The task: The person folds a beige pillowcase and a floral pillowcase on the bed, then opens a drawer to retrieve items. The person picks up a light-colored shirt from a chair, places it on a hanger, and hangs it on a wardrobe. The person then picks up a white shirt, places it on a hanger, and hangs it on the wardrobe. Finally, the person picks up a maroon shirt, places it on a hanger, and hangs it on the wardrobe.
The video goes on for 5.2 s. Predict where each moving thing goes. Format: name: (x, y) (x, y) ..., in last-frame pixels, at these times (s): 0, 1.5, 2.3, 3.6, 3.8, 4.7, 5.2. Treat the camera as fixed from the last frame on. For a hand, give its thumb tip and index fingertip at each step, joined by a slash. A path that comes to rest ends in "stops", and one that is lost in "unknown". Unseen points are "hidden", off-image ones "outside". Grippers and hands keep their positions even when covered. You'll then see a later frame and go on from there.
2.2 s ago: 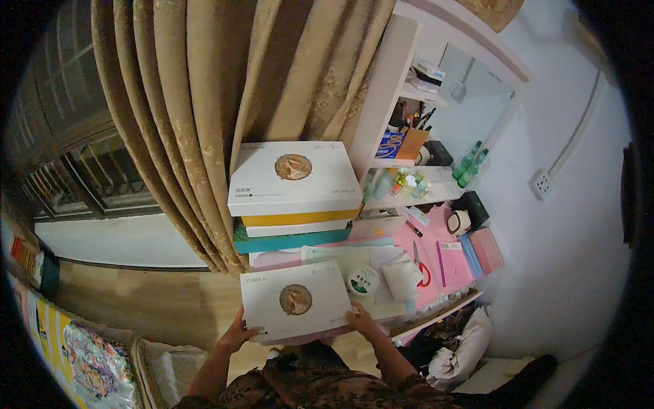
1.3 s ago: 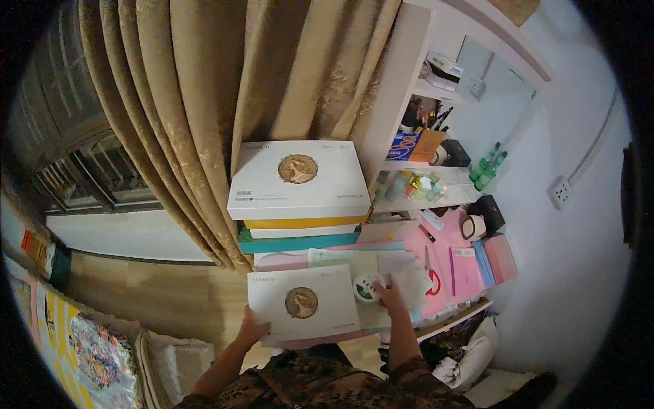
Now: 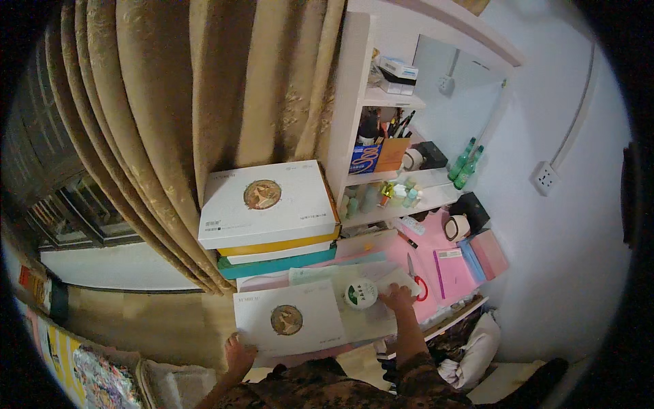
white cosmetics box with gold emblem: (288, 322) (291, 321) (289, 320) (285, 329) (275, 313) (288, 302) (288, 305)
small pale green bottle: (353, 206) (353, 206) (342, 207) (384, 335) (365, 335) (285, 342) (288, 344)
left hand: (253, 347)/(239, 333) (286, 326)/(276, 307) (320, 292)/(318, 281) (216, 325)/(215, 321) (202, 276)/(203, 268) (253, 325)/(243, 313) (249, 342)/(246, 334)
right hand: (382, 296)/(393, 284) (363, 281)/(373, 277) (333, 217)/(343, 203) (385, 315)/(381, 314) (363, 316)/(360, 314) (281, 328)/(296, 315) (278, 334)/(293, 320)

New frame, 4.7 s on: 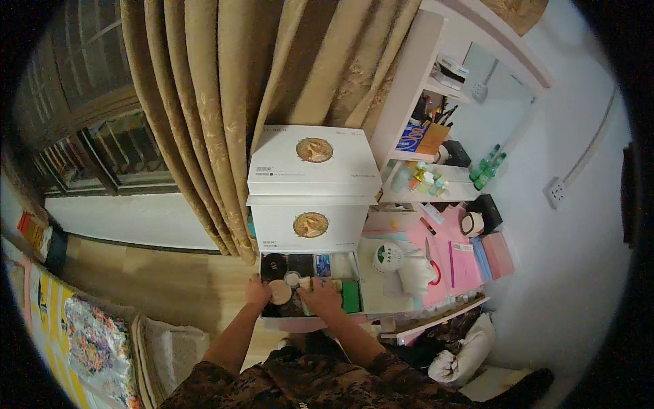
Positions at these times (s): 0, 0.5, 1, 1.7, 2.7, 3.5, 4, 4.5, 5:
light blue bottle with wooden cap: (402, 179) (402, 179) (402, 179) (400, 180) (326, 283) (329, 291) stops
tall clear bottle with wooden cap: (387, 176) (387, 176) (387, 176) (387, 176) (387, 176) (387, 177) (404, 189) (327, 281) (284, 287)
left hand: (269, 287)/(260, 274) (260, 306)/(258, 297) (330, 273)/(332, 262) (378, 227)/(381, 213) (326, 288)/(328, 279) (380, 233)/(386, 223) (347, 247)/(352, 237) (260, 286)/(263, 277) (273, 288)/(270, 277)
right hand: (301, 291)/(316, 280) (297, 297)/(313, 285) (346, 264)/(349, 260) (388, 187)/(400, 178) (325, 302)/(335, 293) (376, 175)/(387, 165) (393, 198)/(406, 191) (320, 293)/(325, 278) (277, 292)/(293, 273)

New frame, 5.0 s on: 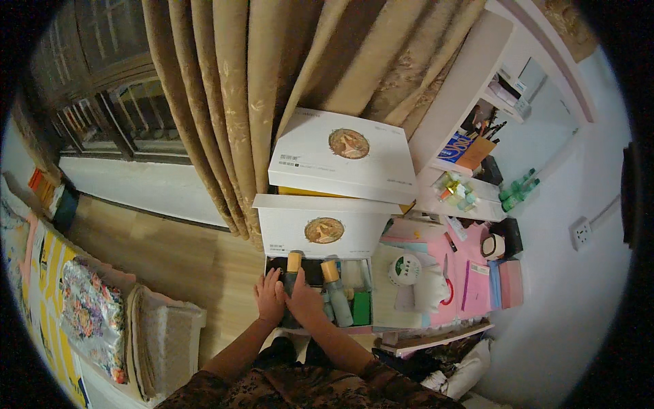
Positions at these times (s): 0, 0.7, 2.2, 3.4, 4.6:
orange bottle with gold cap: (450, 189) (450, 189) (450, 189) (435, 226) (350, 286)
left hand: (279, 284)/(278, 271) (280, 279)/(272, 265) (297, 285)/(291, 267) (274, 278)/(266, 263) (263, 262)/(261, 253)
right hand: (282, 289)/(303, 270) (409, 202)/(418, 194) (352, 304)/(367, 296) (437, 226)/(440, 220) (412, 294)/(429, 285)

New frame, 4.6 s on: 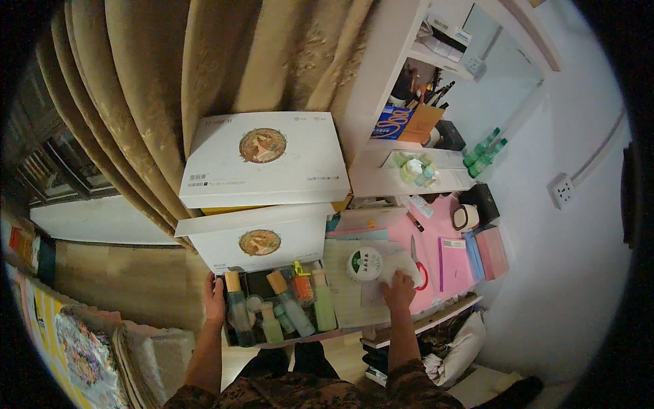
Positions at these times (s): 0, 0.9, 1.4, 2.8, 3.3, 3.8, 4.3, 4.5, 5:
white cosmetics box with gold emblem: (271, 281) (267, 283) (269, 284) (232, 333) hidden hidden hidden hidden hidden
white folded tissue: (401, 269) (323, 259) (322, 269) (304, 290) hidden hidden hidden hidden hidden
left hand: (218, 280)/(216, 271) (227, 313)/(226, 319) (230, 319)/(228, 324) (220, 373)/(224, 371) unknown
right hand: (384, 285)/(400, 272) (319, 251)/(322, 241) (318, 256)/(325, 246) (296, 267)/(306, 251) unknown

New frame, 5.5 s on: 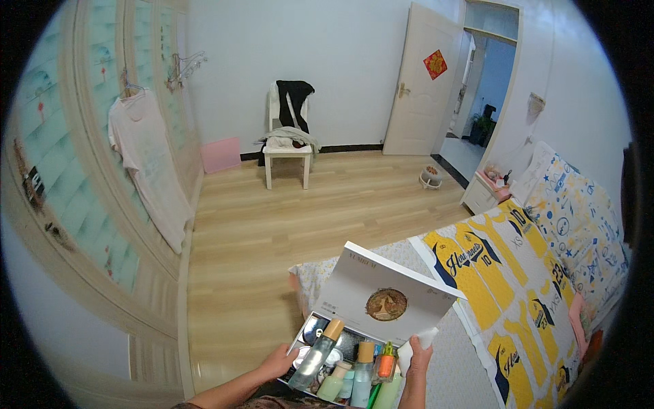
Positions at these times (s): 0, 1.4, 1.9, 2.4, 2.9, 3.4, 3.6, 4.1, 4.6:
white cosmetics box with gold emblem: (366, 335) (392, 300) (390, 300) (390, 300) (390, 300) (390, 300) hidden hidden hidden
white folded tissue: (416, 346) (412, 337) (422, 359) (413, 347) hidden hidden hidden hidden hidden
left hand: (296, 349)/(290, 352) (351, 293)/(345, 294) (349, 296)/(346, 295) (290, 311)/(290, 307) (223, 278)/(222, 283) (231, 238)/(231, 243) (238, 217)/(238, 221) (233, 183)/(234, 188) (254, 138)/(255, 141)
right hand: (412, 337)/(420, 332) (416, 334)/(420, 337) (424, 355)/(434, 363) (391, 331)/(393, 334) (285, 261)/(289, 263) (294, 237)/(298, 242) (298, 207)/(302, 211) (272, 161)/(274, 164) (286, 156)/(288, 161)

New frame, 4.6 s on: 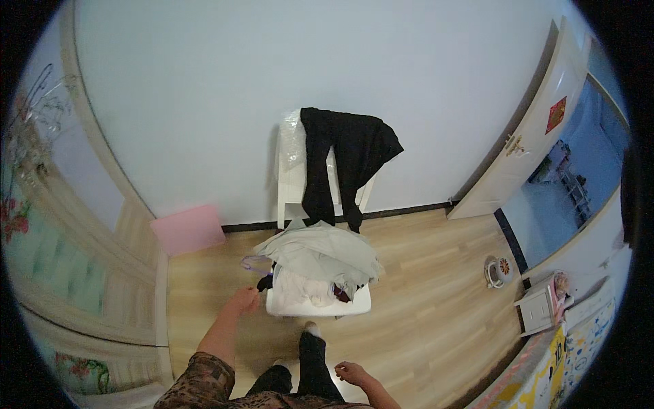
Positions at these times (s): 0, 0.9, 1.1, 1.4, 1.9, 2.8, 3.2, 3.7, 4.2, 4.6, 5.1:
light gray-green shirt: (322, 251) (333, 256) (337, 252) (349, 270) (341, 295) (320, 370) (353, 362) (338, 362) (318, 354) (311, 345) (328, 341)
purple wire hanger: hidden hidden hidden hidden hidden (352, 284) (352, 284) (352, 284) (352, 284) (344, 286) (373, 261)
left hand: (256, 290)/(258, 294) (318, 250)/(318, 247) (356, 293)/(354, 290) (362, 341)/(363, 335) (330, 329)/(339, 334) (275, 399)/(285, 394) (323, 388)/(318, 386) (329, 389)/(329, 368) (300, 360)/(305, 359) (310, 369)/(323, 367) (337, 356)/(345, 358)
right hand: (333, 368)/(334, 369) (365, 325)/(364, 328) (394, 277)/(396, 271) (368, 304)/(364, 303) (339, 345)/(338, 348) (351, 379)/(347, 373) (389, 392)/(391, 391) (325, 408)/(336, 406) (341, 331)/(343, 338) (333, 294)/(332, 284) (357, 258)/(355, 252)

